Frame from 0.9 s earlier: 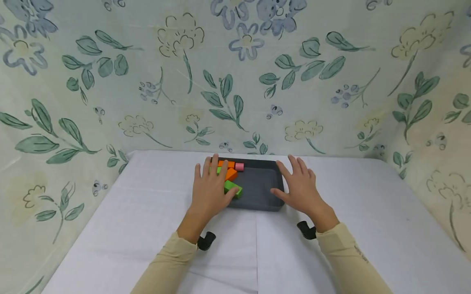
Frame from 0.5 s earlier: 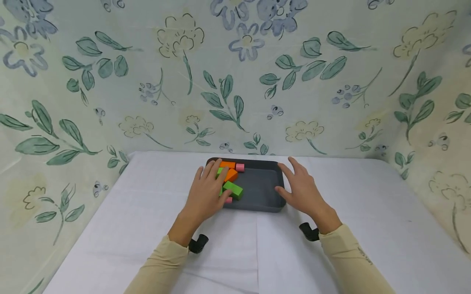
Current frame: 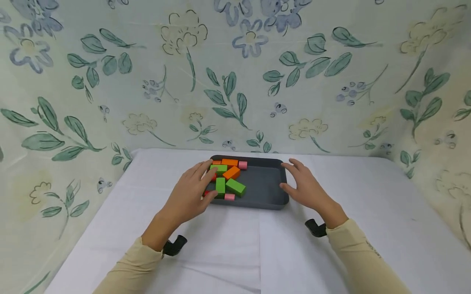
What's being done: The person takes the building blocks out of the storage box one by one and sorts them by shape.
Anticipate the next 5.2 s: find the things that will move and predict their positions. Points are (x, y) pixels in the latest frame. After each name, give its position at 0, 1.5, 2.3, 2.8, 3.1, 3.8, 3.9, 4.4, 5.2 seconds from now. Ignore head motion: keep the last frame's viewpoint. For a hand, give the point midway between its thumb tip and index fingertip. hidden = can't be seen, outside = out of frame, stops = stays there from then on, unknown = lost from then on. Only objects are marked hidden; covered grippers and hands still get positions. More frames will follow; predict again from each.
red cylinder block: (213, 178) (213, 178) (213, 178) (213, 178) (213, 178) (222, 179) (222, 179) (223, 180) (223, 175)
left hand: (220, 181) (212, 180) (215, 171) (221, 171) (223, 176) (225, 181) (225, 182) (225, 182) (228, 176)
right hand: (286, 175) (286, 173) (288, 174) (291, 174) (295, 176) stops

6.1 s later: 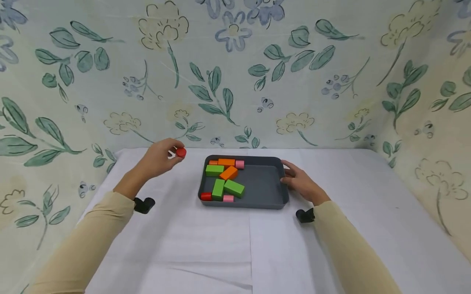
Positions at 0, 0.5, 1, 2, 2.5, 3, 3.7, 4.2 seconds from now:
red cylinder block: (180, 152) (161, 148) (181, 160) (193, 166) (194, 171) stops
left hand: (186, 154) (165, 147) (184, 160) (199, 166) (198, 172) (204, 155) (218, 162) (217, 166)

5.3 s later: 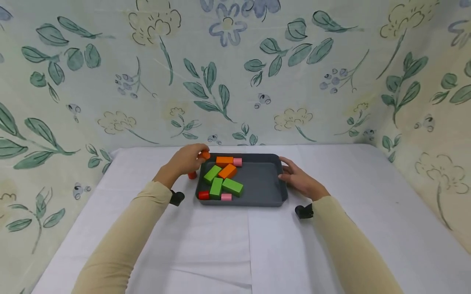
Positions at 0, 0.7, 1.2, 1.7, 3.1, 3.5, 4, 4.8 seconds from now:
orange cylinder block: (205, 155) (180, 163) (167, 169) (172, 172) (183, 172) stops
left hand: (210, 157) (185, 165) (173, 170) (177, 172) (185, 171) (193, 148) (239, 163) (240, 162)

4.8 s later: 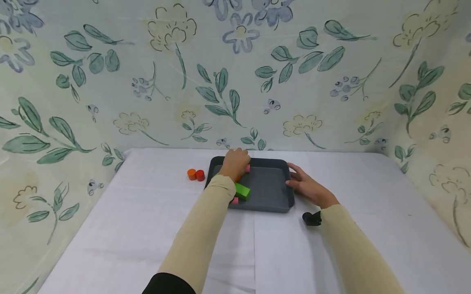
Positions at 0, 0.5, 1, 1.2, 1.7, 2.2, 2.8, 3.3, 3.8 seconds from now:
pink cylinder block: (247, 168) (248, 166) (236, 144) (221, 143) (191, 155) (175, 170) (182, 172) stops
left hand: (248, 165) (250, 165) (242, 145) (227, 145) (197, 157) (181, 170) (189, 172) (189, 173) (183, 164)

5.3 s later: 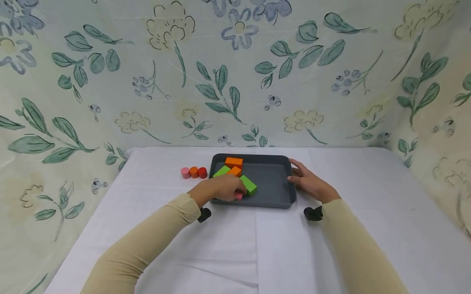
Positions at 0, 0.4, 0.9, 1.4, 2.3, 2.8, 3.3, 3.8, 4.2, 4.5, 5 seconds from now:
pink cylinder block: (238, 195) (238, 194) (211, 176) (177, 171) stops
left hand: (246, 199) (245, 196) (215, 179) (183, 172) (178, 172) (180, 172) (181, 172) (180, 171) (179, 162) (199, 171) (219, 188)

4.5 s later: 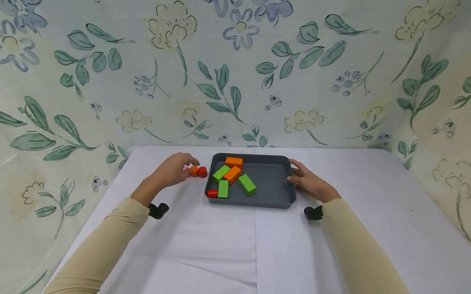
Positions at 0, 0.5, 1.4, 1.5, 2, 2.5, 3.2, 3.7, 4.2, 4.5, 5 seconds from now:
red cylinder block: (212, 194) (212, 194) (216, 190) (217, 189) (216, 187) (214, 184) (189, 180) (179, 183) (170, 183) (163, 182) (160, 174)
left hand: (199, 170) (219, 187) (221, 194) (221, 194) (222, 192) (222, 186) (196, 184) (188, 184) (176, 183) (168, 182) (164, 173)

